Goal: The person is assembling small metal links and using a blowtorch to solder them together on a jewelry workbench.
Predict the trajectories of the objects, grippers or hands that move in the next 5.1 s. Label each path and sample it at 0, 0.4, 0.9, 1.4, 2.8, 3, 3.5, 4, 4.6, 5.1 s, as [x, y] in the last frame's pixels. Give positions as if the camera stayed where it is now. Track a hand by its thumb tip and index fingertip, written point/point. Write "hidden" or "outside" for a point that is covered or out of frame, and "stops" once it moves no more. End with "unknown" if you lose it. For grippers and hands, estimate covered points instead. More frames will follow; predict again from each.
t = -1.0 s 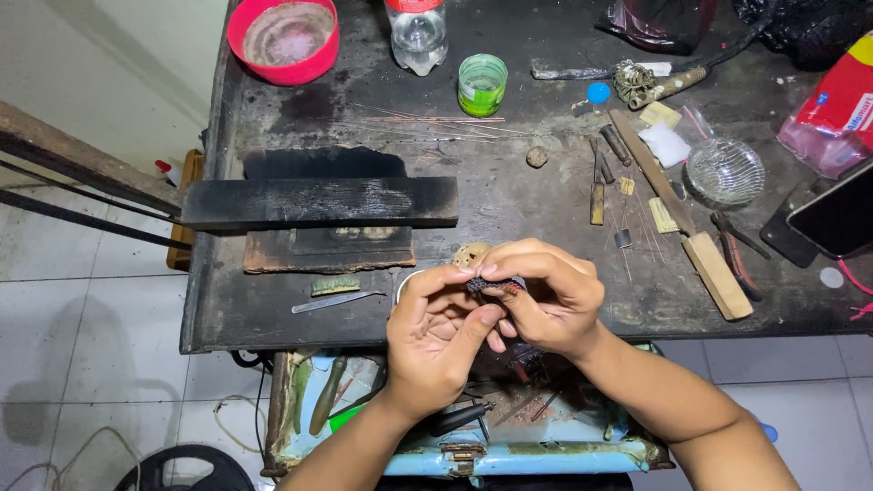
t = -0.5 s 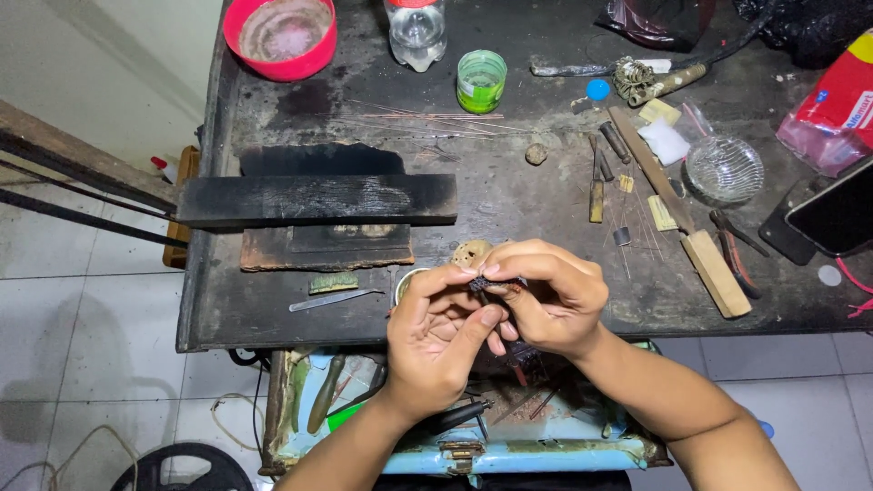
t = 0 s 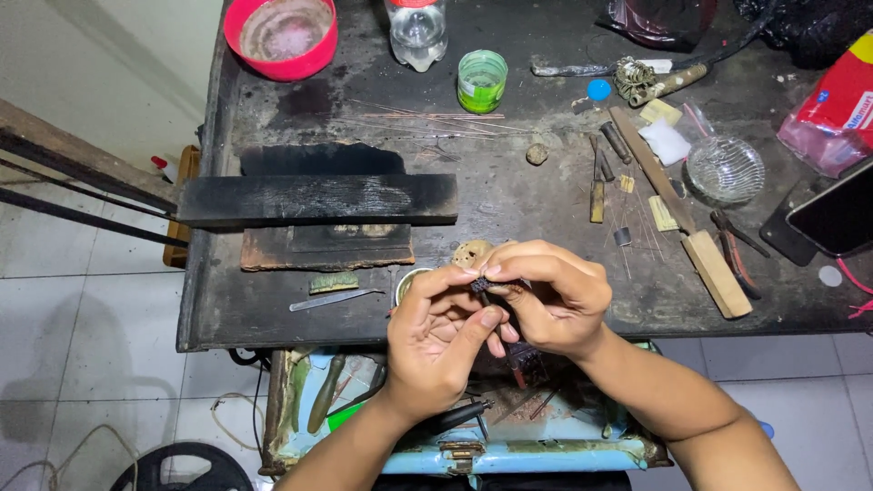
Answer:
dark metal link bracelet segment: [488, 285] [489, 283] [508, 256] [516, 252] [475, 291] [443, 354] [449, 382] [461, 379] [466, 370] [471, 389]
left hand: [497, 318]/[474, 277] [496, 316]/[473, 276] [520, 358]/[500, 335] [507, 389]/[503, 368] [490, 298]/[492, 299] [544, 324]/[539, 331] [563, 389]/[560, 365] [566, 380]/[563, 364] [516, 372]/[514, 366] [518, 375]/[516, 373]
right hand: [501, 272]/[495, 276] [498, 272]/[495, 273] [506, 256]/[509, 249] [517, 256]/[516, 245] [493, 302]/[506, 299] [466, 372]/[473, 363] [460, 419]/[457, 371] [467, 406]/[457, 361] [473, 396]/[466, 357] [478, 416]/[473, 379]

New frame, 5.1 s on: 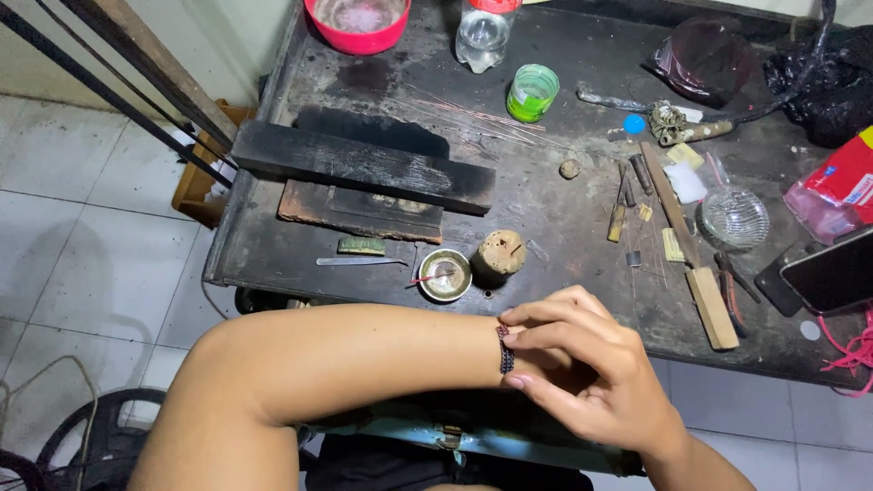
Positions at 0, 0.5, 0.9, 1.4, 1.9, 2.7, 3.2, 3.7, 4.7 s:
dark metal link bracelet segment: [506, 352] [503, 361] [506, 363] [495, 371] [478, 386] [464, 377] [443, 370] [444, 363] [525, 338]
left hand: [510, 375]/[509, 373] [512, 367]/[511, 368] [549, 369]/[546, 372] [591, 393]/[585, 397] [589, 420]/[572, 415] [557, 393]/[554, 399] [559, 373]/[552, 376] [527, 373]/[520, 375] [509, 336]/[496, 323]
right hand: [508, 376]/[510, 343] [506, 387]/[508, 352] [514, 386]/[511, 350] [548, 394]/[551, 341] [575, 416]/[597, 374] [665, 334]/[678, 313] [806, 179]/[823, 163] [509, 370]/[503, 325] [529, 360]/[536, 314]

